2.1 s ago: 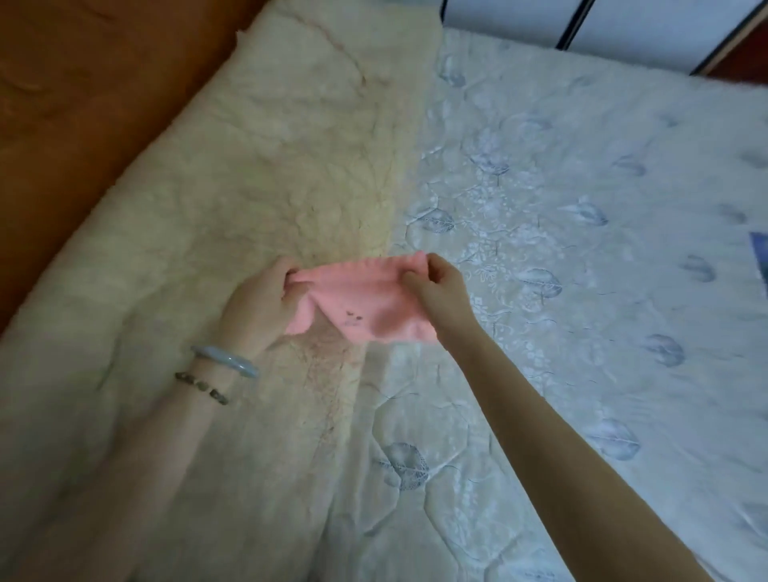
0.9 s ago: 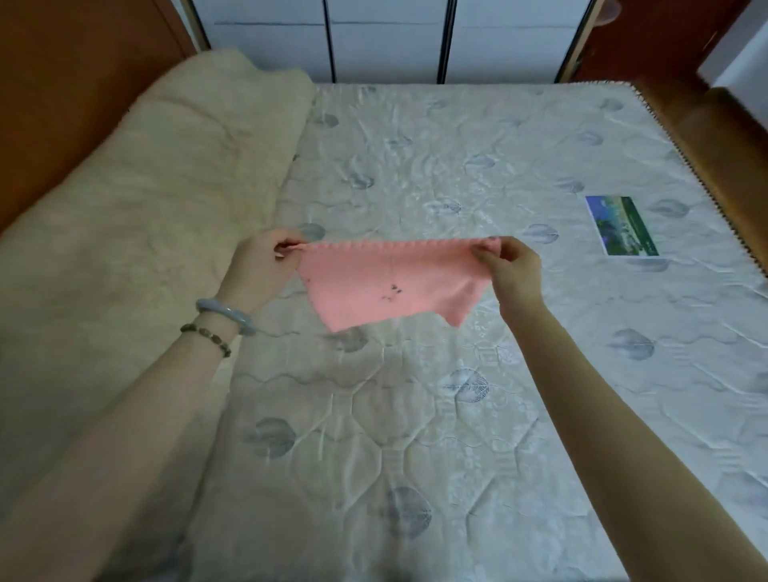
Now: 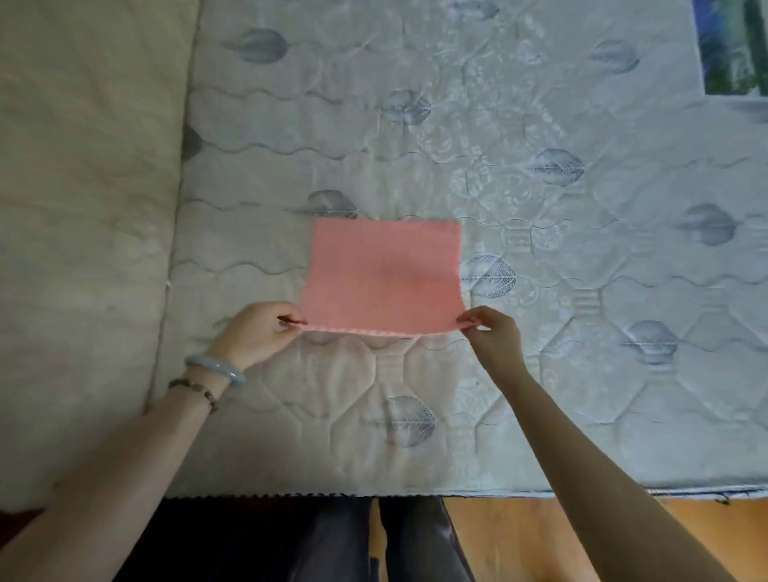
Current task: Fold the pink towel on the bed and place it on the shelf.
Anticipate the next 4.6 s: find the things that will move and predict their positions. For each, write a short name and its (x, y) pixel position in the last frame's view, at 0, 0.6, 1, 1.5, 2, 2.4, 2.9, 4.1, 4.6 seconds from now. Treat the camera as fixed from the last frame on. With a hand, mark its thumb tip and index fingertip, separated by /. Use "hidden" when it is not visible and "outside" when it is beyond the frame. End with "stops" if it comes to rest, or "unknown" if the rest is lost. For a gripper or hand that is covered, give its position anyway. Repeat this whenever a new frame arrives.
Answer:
pink towel: (384, 277) (381, 300) (382, 297) (380, 303) (377, 250) (395, 136) (377, 293) stops
left hand: (297, 330)/(304, 328) (304, 323)/(306, 315) (313, 254)/(315, 240) (324, 230)/(325, 226) (281, 176)/(280, 166) (239, 99)/(245, 83) (294, 348)/(297, 340) (311, 258)/(297, 235) (353, 311)/(348, 277)
right hand: (463, 327)/(456, 321) (461, 335)/(451, 323) (458, 255)/(458, 251) (447, 240)/(444, 236) (491, 189)/(482, 180) (551, 134)/(540, 117) (477, 349)/(470, 347) (436, 260)/(447, 240) (390, 306)/(395, 279)

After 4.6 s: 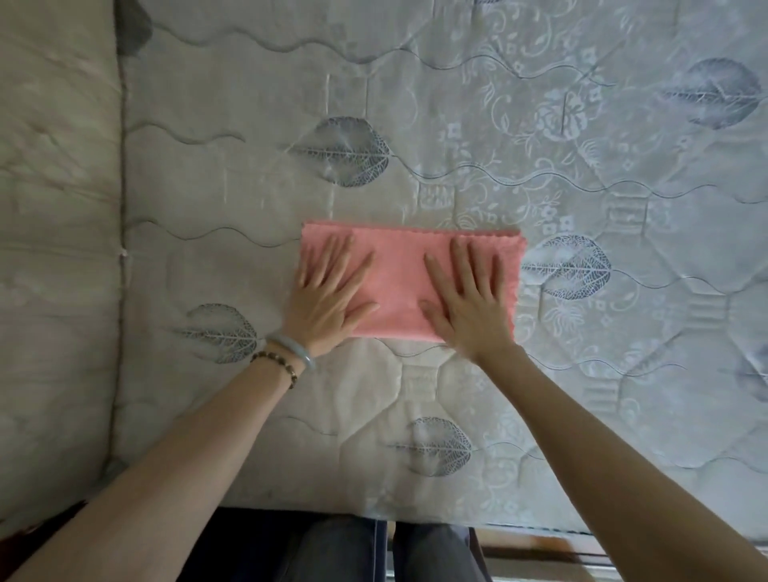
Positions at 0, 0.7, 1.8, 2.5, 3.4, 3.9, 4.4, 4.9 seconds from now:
pink towel: (403, 282) (420, 282) (346, 274) (352, 275) (465, 318) hidden hidden hidden
left hand: (375, 303)/(370, 254) (431, 325)/(416, 248) (315, 271)/(292, 246) (343, 294)/(320, 245) (422, 296)/(415, 278) unknown
right hand: (426, 299)/(435, 259) (486, 294)/(501, 303) (358, 307)/(366, 260) (370, 307)/(382, 263) (526, 346)/(500, 308) unknown

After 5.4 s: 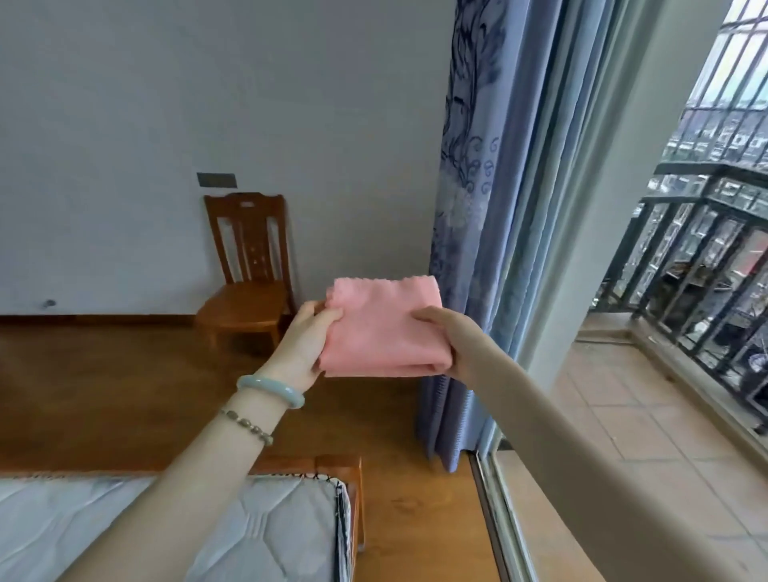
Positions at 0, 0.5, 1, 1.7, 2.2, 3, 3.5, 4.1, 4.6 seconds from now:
pink towel: (383, 326) (392, 251) (341, 216) (203, 200) (85, 189) outside outside outside outside
left hand: (337, 300)/(334, 295) (363, 236)/(361, 240) (321, 204)/(318, 208) (182, 190)/(178, 194) (65, 177)/(60, 184) outside outside outside outside
right hand: (409, 312)/(409, 317) (409, 234)/(408, 243) (352, 198)/(352, 210) (213, 183)/(209, 187) (94, 169)/(88, 174) outside outside outside outside

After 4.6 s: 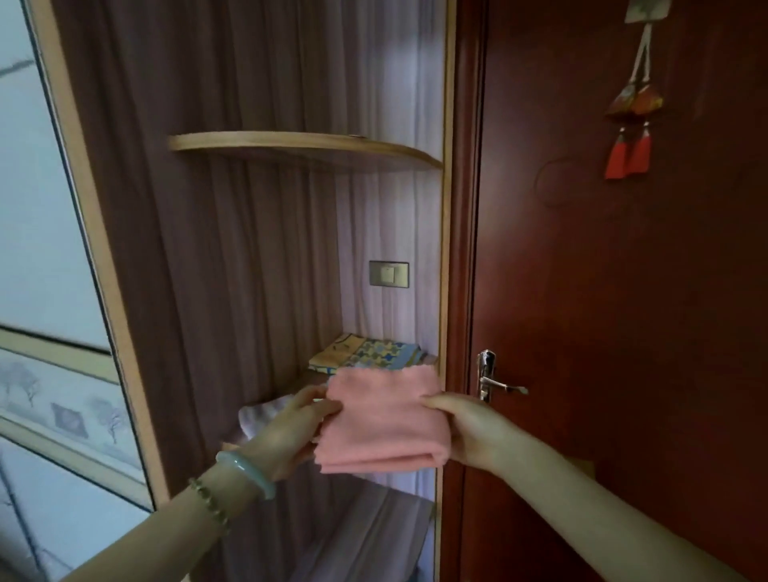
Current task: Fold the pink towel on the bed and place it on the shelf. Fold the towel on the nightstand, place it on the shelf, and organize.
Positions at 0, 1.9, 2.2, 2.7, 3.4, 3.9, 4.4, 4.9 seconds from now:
pink towel: (382, 419) (374, 382) (374, 382) hidden hidden hidden hidden hidden
left hand: (338, 408)/(339, 406) (318, 371)/(280, 344) (181, 507)/(91, 468) unknown
right hand: (415, 405)/(410, 401) (320, 383)/(295, 356) (193, 520)/(125, 473) unknown

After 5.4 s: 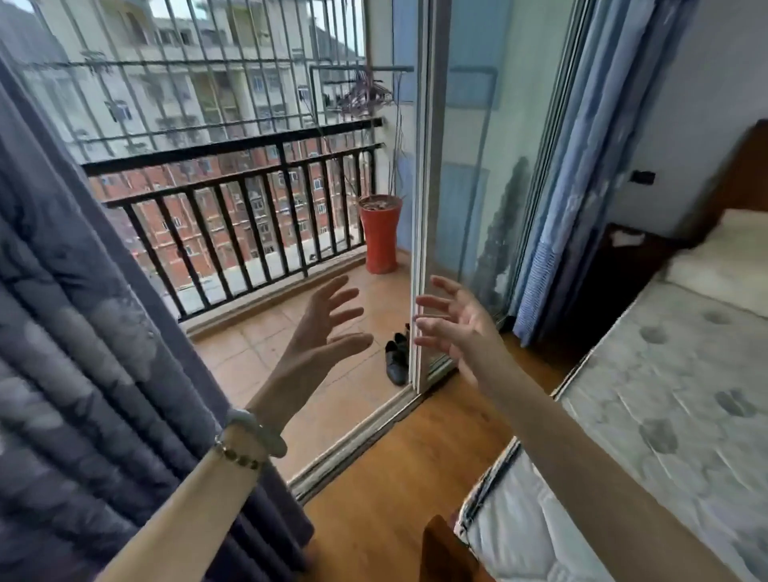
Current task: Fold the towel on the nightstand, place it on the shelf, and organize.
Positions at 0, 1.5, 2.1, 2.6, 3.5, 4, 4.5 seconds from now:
left hand: (373, 342)/(350, 278) (594, 159)/(604, 141) (671, 152)/(675, 140) (688, 163)/(688, 142) (654, 181)/(646, 169) (635, 221)/(624, 223) (634, 226)/(633, 229)
right hand: (417, 323)/(428, 282) (614, 171)/(634, 161) (689, 161)/(708, 154) (704, 156)/(726, 143) (673, 180)/(683, 172) (648, 215)/(646, 209) (635, 223)/(629, 229)

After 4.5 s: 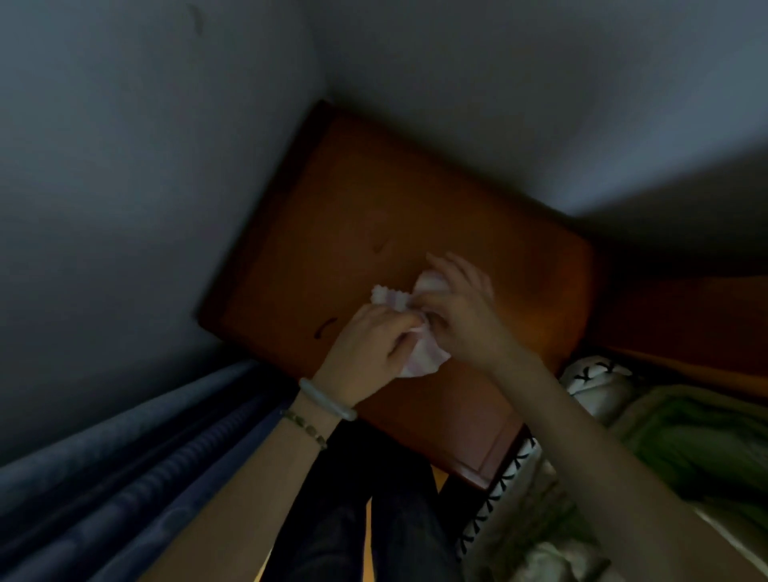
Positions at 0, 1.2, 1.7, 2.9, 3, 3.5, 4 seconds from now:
purple and white striped towel: (418, 326) (431, 274) (420, 313) (419, 307) (419, 306) (420, 302) (456, 294)
left hand: (415, 335)/(418, 332) (333, 326)/(340, 316) (344, 310)/(342, 301) (382, 302)/(355, 264) (369, 298)/(331, 279) (375, 290)/(360, 288) (433, 309)/(447, 294)
right hand: (425, 311)/(410, 310) (528, 366)/(502, 348) (497, 336)/(506, 324) (449, 323)/(463, 286) (455, 326)/(469, 287) (432, 337)/(438, 303) (453, 304)/(454, 290)

